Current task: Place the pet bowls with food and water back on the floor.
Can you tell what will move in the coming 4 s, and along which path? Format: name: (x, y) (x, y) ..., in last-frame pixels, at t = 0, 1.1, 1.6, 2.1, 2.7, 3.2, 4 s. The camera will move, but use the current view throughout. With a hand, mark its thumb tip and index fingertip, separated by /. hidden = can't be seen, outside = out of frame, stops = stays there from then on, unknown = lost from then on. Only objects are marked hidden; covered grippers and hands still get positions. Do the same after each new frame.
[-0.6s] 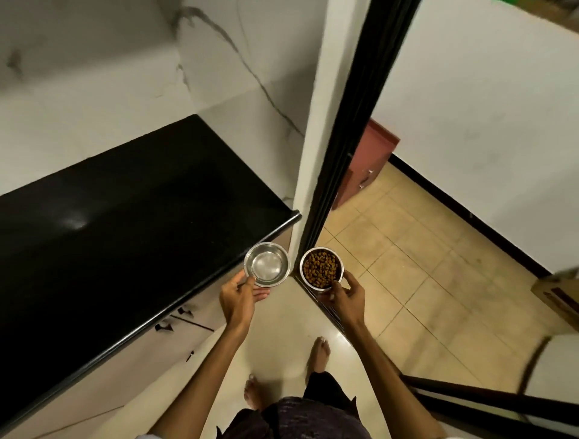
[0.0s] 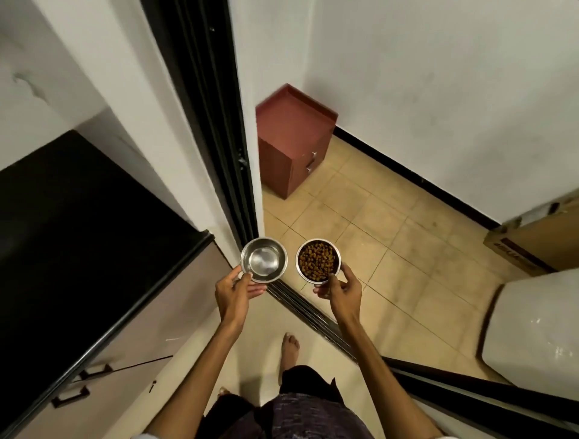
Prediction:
steel water bowl: (264, 260) (319, 244) (324, 256) (323, 267) (321, 279) stops
steel bowl of kibble: (318, 261) (358, 267) (353, 280) (348, 289) (340, 296) stops
left hand: (248, 272)/(242, 263) (307, 249)/(304, 246) (314, 258)/(312, 254) (314, 268)/(315, 265) (313, 279)/(315, 277) stops
right hand: (333, 275)/(337, 259) (365, 279)/(374, 274) (357, 290)/(366, 287) (352, 297)/(358, 293) (343, 303)/(348, 300) stops

